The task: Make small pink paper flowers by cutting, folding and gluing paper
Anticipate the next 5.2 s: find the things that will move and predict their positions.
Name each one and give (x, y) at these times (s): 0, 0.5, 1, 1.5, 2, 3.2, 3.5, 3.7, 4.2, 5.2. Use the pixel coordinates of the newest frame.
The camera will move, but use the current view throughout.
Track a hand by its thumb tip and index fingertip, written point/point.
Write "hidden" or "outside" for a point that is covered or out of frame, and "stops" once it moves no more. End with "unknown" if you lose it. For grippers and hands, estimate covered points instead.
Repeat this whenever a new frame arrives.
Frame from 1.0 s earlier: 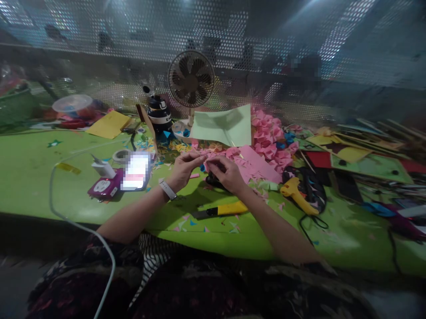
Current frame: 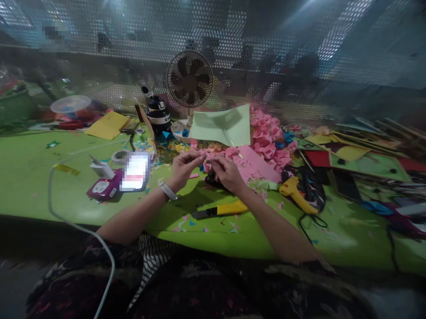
small pink paper strip: (206, 159) (207, 161) (203, 155) (203, 156) (200, 154) (197, 154) hidden hidden hidden hidden
left hand: (205, 158)/(202, 160) (206, 160)/(202, 162) (203, 155)/(201, 155) (203, 154)/(198, 156) (202, 153)/(200, 153) (199, 157)/(199, 159) (199, 170)/(198, 168) (198, 169)/(198, 168) (199, 166)/(199, 169) (203, 161)/(203, 159)
right hand: (210, 162)/(207, 164) (209, 165)/(204, 162) (211, 162)/(206, 160) (209, 163)/(211, 174) (230, 161)/(228, 161) (206, 174)/(203, 173) (202, 182)/(200, 182) (208, 172)/(206, 172) (216, 166)/(214, 167) (214, 164)/(212, 164)

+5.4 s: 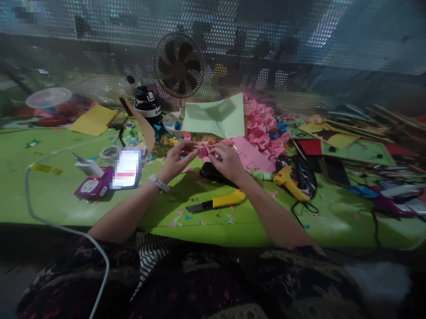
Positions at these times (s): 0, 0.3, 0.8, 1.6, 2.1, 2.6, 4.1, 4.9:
yellow hot glue gun: (288, 181) (288, 181) (288, 181) (285, 178) (291, 176) (302, 161) (223, 160) (224, 160)
left hand: (198, 152)/(197, 146) (203, 157)/(201, 155) (202, 156)/(195, 156) (198, 155)/(193, 155) (199, 156)/(193, 156) (202, 155)/(195, 156) stops
right hand: (209, 154)/(207, 156) (207, 154)/(205, 157) (217, 145)/(215, 143) (282, 185)/(293, 174) (286, 182)/(297, 173) (279, 163)/(282, 162) (213, 167)/(214, 164) (213, 168)/(215, 163)

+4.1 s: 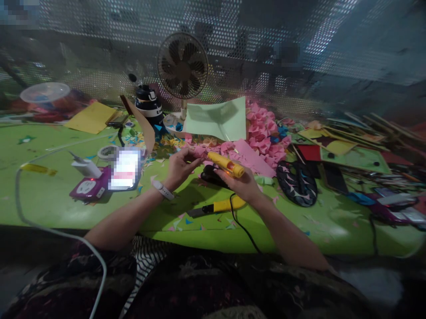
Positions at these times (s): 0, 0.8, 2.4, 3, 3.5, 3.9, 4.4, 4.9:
yellow hot glue gun: (226, 165) (227, 165) hidden (288, 186) stops
pink paper flower with blue center: (199, 153) (200, 153) (192, 141) (188, 139) (192, 142) (199, 156) (208, 159) (209, 158)
left hand: (206, 159)/(198, 159) (207, 161)/(199, 159) (193, 144)/(188, 146) (188, 141)/(185, 145) (192, 145)/(189, 149) (206, 157)/(199, 158) (210, 163)/(202, 161) (210, 162)/(201, 160)

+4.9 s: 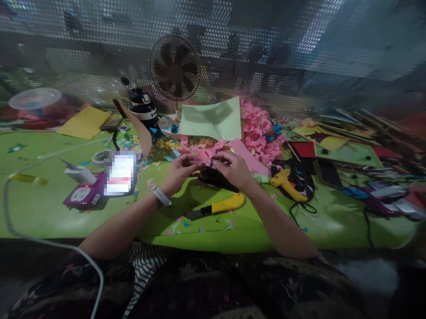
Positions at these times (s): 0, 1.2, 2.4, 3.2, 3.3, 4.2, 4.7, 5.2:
left hand: (206, 164)/(197, 162) (206, 163)/(199, 165) (206, 167)/(203, 168) (206, 167)/(202, 168) (206, 167)/(203, 168) (206, 167)/(204, 169) stops
right hand: (213, 162)/(211, 161) (217, 155)/(218, 156) (211, 160)/(210, 162) (212, 160)/(210, 163) (211, 160)/(209, 163) (212, 165)/(215, 154) (212, 166)/(213, 152) (211, 167)/(211, 152)

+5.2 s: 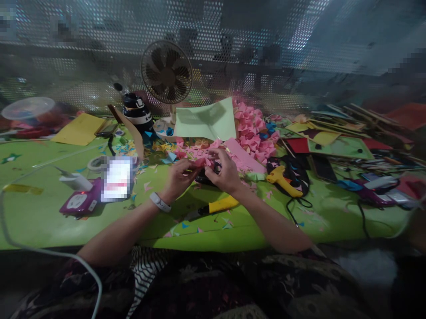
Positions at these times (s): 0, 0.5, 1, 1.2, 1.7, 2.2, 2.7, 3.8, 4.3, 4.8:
pink paper flower with blue center: (202, 163) (202, 164) (203, 164) (201, 162) (200, 156) (200, 154) (199, 155) (246, 143) stops
left hand: (202, 168)/(198, 172) (202, 169)/(200, 172) (202, 170)/(200, 173) (201, 168)/(198, 170) (197, 163)/(196, 163) (192, 161)/(191, 159) (196, 160)/(191, 166) (194, 163)/(192, 166) (184, 160)/(182, 159) (178, 173)/(181, 173)
right hand: (207, 167)/(206, 152) (208, 167)/(205, 152) (208, 165)/(206, 153) (208, 164)/(207, 152) (208, 162)/(206, 158) (212, 156)/(206, 154) (211, 160)/(204, 155) (250, 149)/(244, 148) (229, 148)/(224, 149) (219, 157)/(217, 159)

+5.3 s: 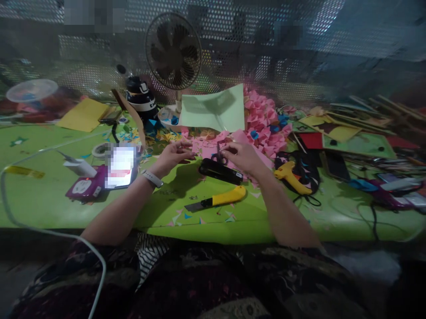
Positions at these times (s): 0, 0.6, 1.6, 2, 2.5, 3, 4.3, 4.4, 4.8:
dark-handled scissors: (219, 156) (219, 154) (225, 155) (225, 156) (206, 158) (206, 157) stops
folded pink paper strip: (192, 152) (192, 152) (191, 147) (189, 142) (184, 136) (184, 137) (179, 133) stops
left hand: (195, 155)/(192, 148) (196, 153)/(194, 151) (195, 147)/(192, 148) (191, 142)/(190, 144) (186, 137)/(185, 138) (187, 137)/(186, 139) (181, 133)/(181, 136) stops
right hand: (222, 152)/(221, 155) (218, 160)/(225, 161) (229, 163)/(233, 163) (220, 159)/(226, 159) (203, 169)/(215, 165) stops

